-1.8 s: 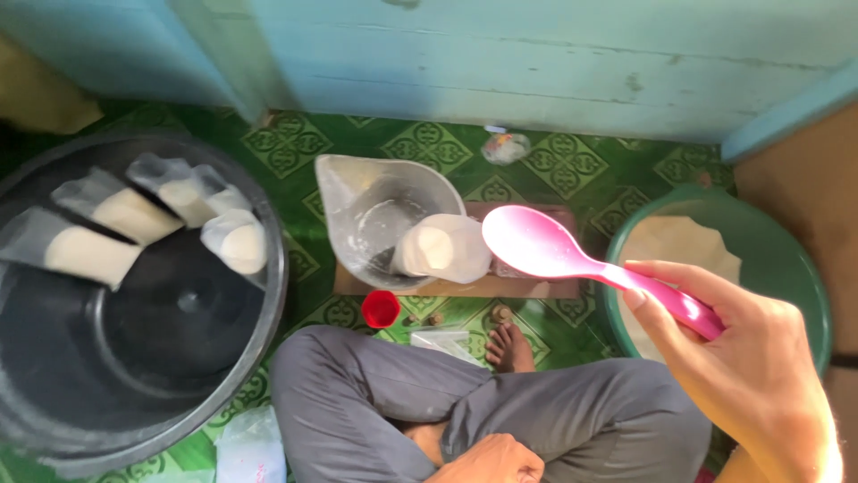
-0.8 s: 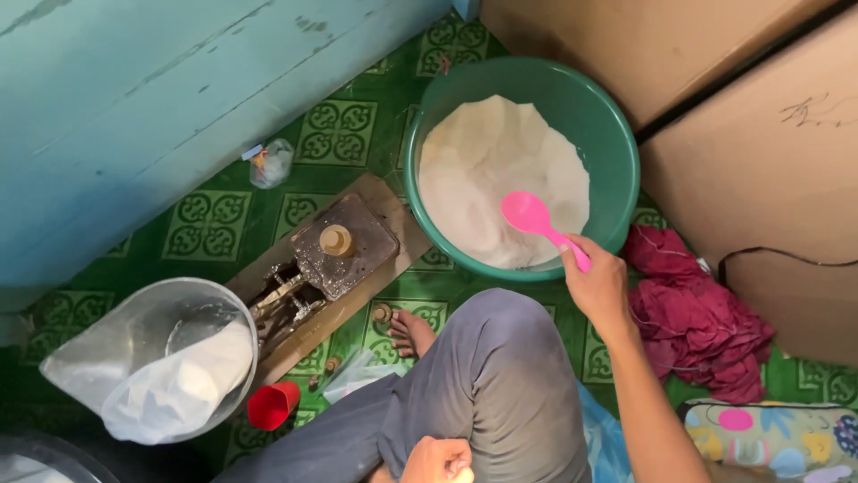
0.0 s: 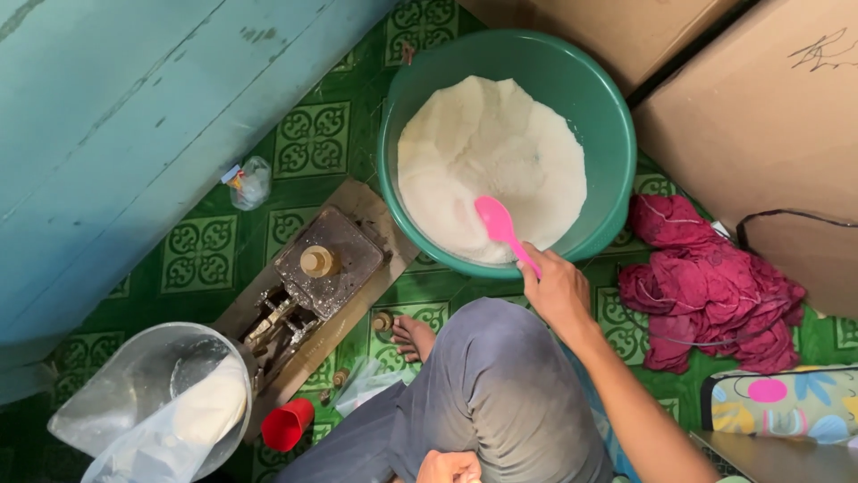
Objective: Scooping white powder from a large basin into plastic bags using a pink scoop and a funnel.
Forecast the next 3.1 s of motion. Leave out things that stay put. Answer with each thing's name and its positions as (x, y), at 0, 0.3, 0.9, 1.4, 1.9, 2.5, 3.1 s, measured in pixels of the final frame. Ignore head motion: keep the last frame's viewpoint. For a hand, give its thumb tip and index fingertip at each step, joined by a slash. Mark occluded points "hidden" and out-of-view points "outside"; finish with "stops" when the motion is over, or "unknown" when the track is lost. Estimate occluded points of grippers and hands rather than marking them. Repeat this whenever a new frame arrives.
pink plastic scoop: (507, 235) (501, 239) (507, 230) (505, 227) (473, 234) (233, 418) outside
left hand: (471, 482)/outside (463, 480)/outside (452, 477)/(449, 482) (449, 476)/(446, 481) (453, 472)/(445, 477) outside outside
right hand: (526, 266)/(523, 244) (519, 269)/(515, 247) (532, 263)/(527, 241) (529, 263)/(531, 239) (508, 275)/(510, 243) (300, 470)/(264, 416) outside

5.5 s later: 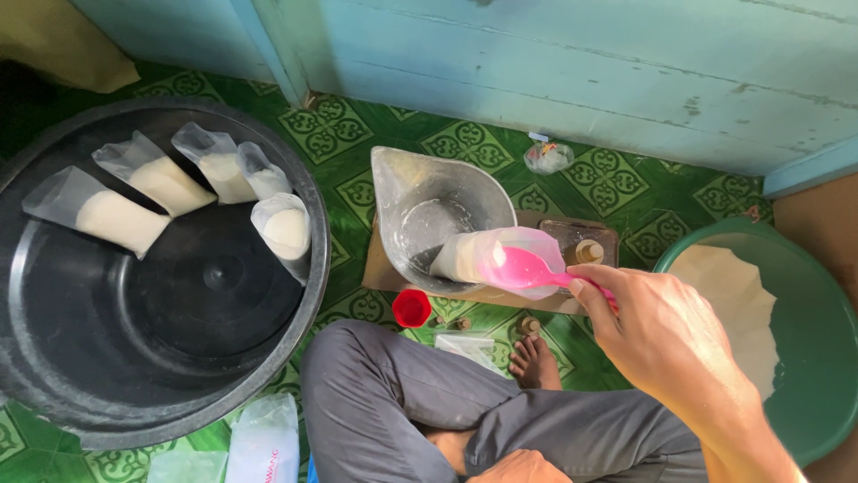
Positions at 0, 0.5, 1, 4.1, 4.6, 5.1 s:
pink plastic scoop: (550, 275) (546, 271) (600, 300) (708, 363) (712, 367) (713, 371)
right hand: (585, 292)/(579, 286) (589, 288)/(580, 284) (657, 333)/(644, 307) (721, 403)/(714, 388) (719, 399)/(720, 385) (722, 408)/(721, 392)

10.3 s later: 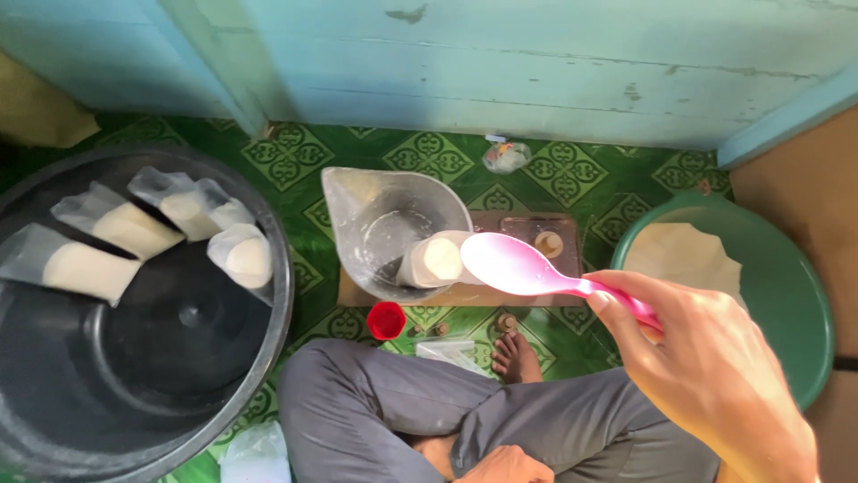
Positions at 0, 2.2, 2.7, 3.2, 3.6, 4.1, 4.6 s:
pink plastic scoop: (558, 282) (696, 332) (690, 330) (688, 338) (697, 339) (732, 330) (751, 319)
right hand: (601, 302)/(599, 292) (706, 368)/(702, 347) (703, 369)/(695, 352) (697, 376)/(700, 358) (706, 376)/(712, 358) (742, 371)/(754, 351) (782, 374)/(788, 334)

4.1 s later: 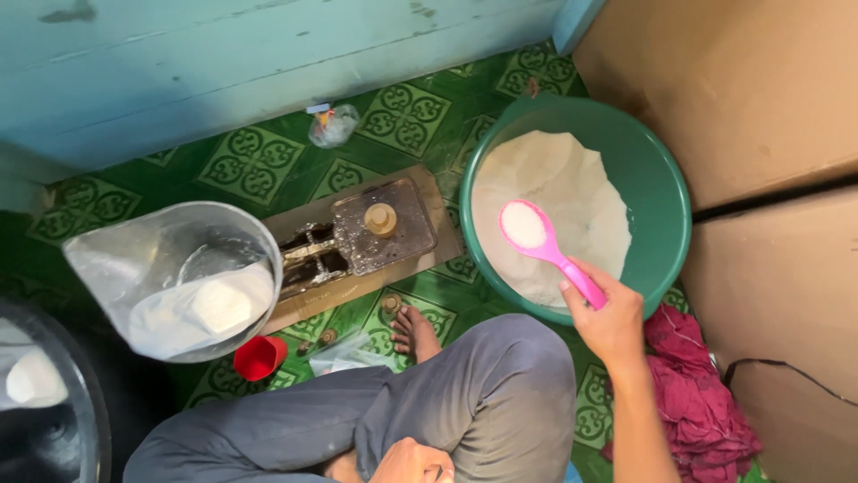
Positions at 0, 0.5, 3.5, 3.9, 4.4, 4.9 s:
pink plastic scoop: (550, 251) (461, 288) (139, 356) (124, 363) (118, 361) (98, 381)
left hand: (441, 474)/(440, 478) outside (448, 452)/(453, 451) (420, 475)/(407, 482) (418, 477)/(408, 482) outside
right hand: (568, 290)/(575, 264) (502, 340)/(493, 294) (169, 380)/(162, 342) (164, 378)/(138, 353) (165, 375)/(132, 356) (146, 395)/(119, 380)

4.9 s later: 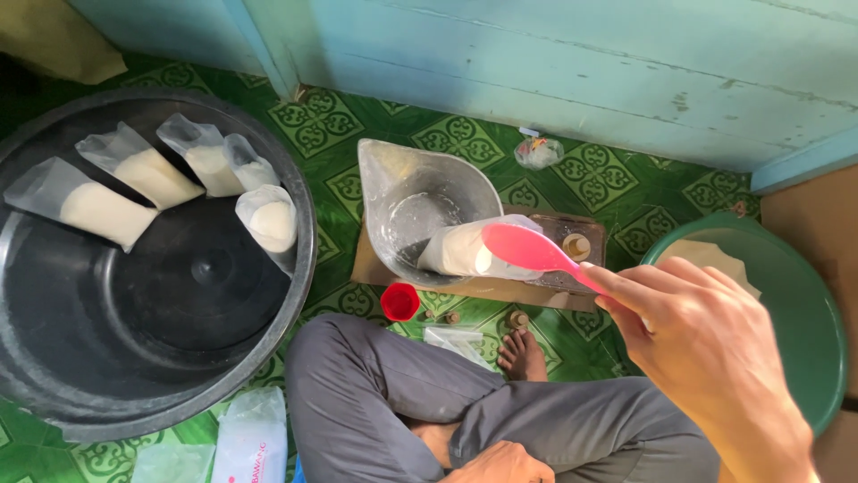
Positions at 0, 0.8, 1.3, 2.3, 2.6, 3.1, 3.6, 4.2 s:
pink plastic scoop: (560, 260) (735, 296) (735, 366) (713, 344) (726, 357) (720, 363) (749, 364) (784, 346)
right hand: (609, 291)/(588, 269) (756, 355)/(779, 317) (733, 407)/(744, 388) (708, 382)/(713, 355) (726, 399)/(735, 372) (722, 406)/(719, 389) (755, 409)/(766, 389) (799, 391)/(822, 357)

